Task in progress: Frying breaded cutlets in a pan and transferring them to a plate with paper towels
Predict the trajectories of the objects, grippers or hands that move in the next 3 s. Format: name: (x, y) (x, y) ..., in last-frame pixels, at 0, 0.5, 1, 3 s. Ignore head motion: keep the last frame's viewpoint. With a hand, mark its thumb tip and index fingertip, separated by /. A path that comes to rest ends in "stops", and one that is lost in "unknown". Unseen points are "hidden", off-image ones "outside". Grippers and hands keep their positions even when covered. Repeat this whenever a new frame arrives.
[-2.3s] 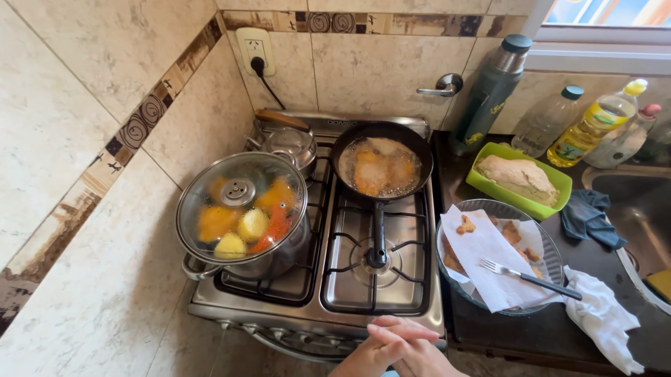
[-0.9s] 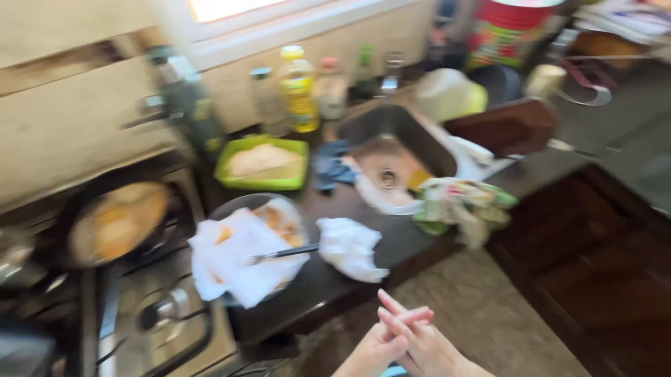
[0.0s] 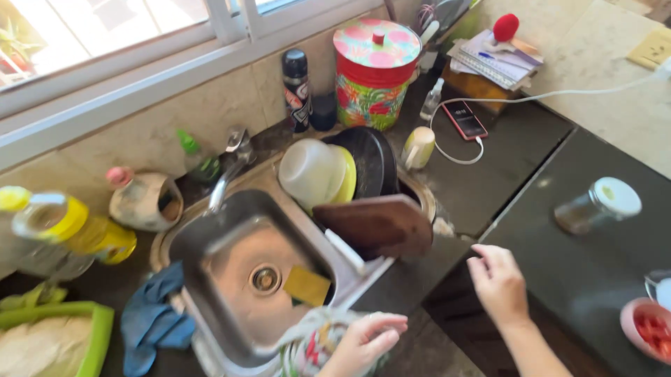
right hand: (474, 264)/(475, 251) (484, 150)/(489, 130) (486, 123)/(489, 104) outside

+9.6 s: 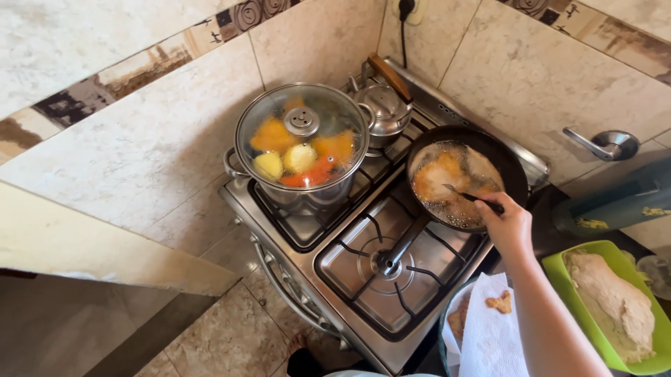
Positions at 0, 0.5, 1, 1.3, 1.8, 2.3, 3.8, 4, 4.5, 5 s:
black-handled fork: (472, 198) (533, 198) (531, 207) (526, 204) (520, 201) (511, 196) (544, 195) (551, 194) (559, 193) (495, 212)
golden fried cutlet: (477, 199) (477, 199) (477, 199) (477, 199) (477, 199) (480, 199) (496, 185) (506, 180) (514, 174) (485, 159)
right hand: (481, 206)/(484, 199) (542, 203)/(548, 198) (522, 208)/(526, 201) (515, 203)/(520, 203) (513, 200)/(518, 200) (506, 194)/(512, 193) (581, 192)/(573, 197) (582, 193)/(577, 199) (588, 194)/(582, 199) (508, 237)/(507, 228)

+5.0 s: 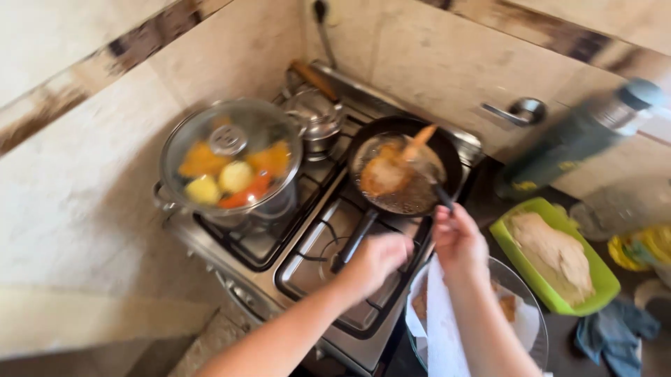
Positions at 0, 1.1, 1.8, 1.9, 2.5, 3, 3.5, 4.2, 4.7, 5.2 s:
black-handled fork: (438, 191) (376, 181) (375, 183) (376, 181) (376, 181) (377, 181) (375, 184) (381, 185) (385, 185) (379, 183)
golden fried cutlet: (417, 143) (392, 132) (393, 134) (393, 133) (393, 135) (393, 136) (392, 139) (397, 142) (402, 142) (396, 137)
pale breaded cutlet: hidden (541, 253) (541, 253) (541, 253) (541, 253) (533, 242) (532, 244) (584, 249) (561, 237) (610, 262)
left hand: (406, 250)/(415, 245) (374, 188)/(380, 190) (373, 190)/(378, 192) (374, 190)/(379, 193) (375, 191)/(379, 193) (375, 193)/(379, 196) (373, 195)/(379, 197) (376, 197)/(384, 202) (379, 197)/(388, 202) (374, 194)/(383, 199)
right hand: (454, 212)/(452, 204) (569, 276)/(577, 264) (582, 277)/(587, 269) (569, 261)/(581, 258) (562, 256)/(584, 248) (525, 257)/(532, 225) (541, 245)/(538, 219) (604, 251)/(597, 237) (558, 239)/(565, 227) (635, 249)/(623, 231)

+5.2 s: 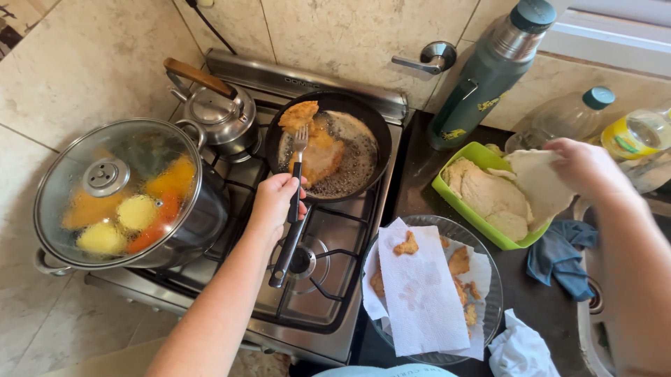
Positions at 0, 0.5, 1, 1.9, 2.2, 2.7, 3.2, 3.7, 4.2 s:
black-handled fork: (298, 168) (294, 166) (291, 143) (301, 144) (326, 154) (347, 163) (354, 165) (355, 157) (365, 182)
golden fried cutlet: (299, 115) (295, 112) (289, 90) (299, 96) (321, 103) (335, 115) (341, 117) (343, 106) (351, 135)
pale breaded cutlet: (540, 183) (559, 155) (363, 122) (348, 163) stops
left hand: (296, 181)/(307, 184) (292, 178)/(303, 179) (292, 158)/(299, 159) (304, 163)/(310, 162) (329, 170)/(334, 167) (263, 291)/(278, 275) (218, 339)/(234, 326) (212, 344)/(227, 331) (218, 333)/(234, 320)
right hand: (558, 166)/(546, 150) (586, 139)/(582, 128) (391, 112)/(390, 84) (355, 161)/(354, 152) (324, 187)/(321, 179) (360, 187)/(349, 187) (366, 187)/(356, 187) (367, 187)/(355, 186) (378, 209)/(368, 208)

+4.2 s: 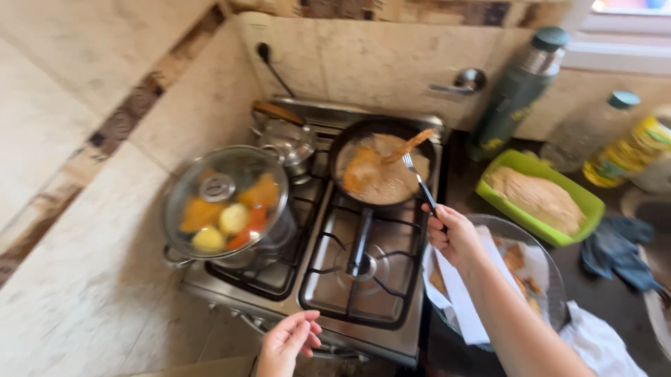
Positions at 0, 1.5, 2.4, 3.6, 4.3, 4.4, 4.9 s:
black-handled fork: (423, 186) (458, 198) (419, 153) (389, 170) (398, 163) (394, 163) (421, 149)
golden fried cutlet: (408, 147) (484, 261) stops
left hand: (306, 322)/(316, 313) (330, 300)/(339, 294) (321, 319)/(331, 310) (330, 323)/(338, 314) (337, 320)/(346, 311) (339, 319)/(347, 309) (344, 317)/(352, 309)
right hand: (437, 209)/(427, 210) (488, 220)/(475, 204) (436, 156)/(420, 152) (407, 171)/(395, 165) (418, 161)/(409, 155) (418, 162)/(406, 159) (441, 150)/(430, 147)

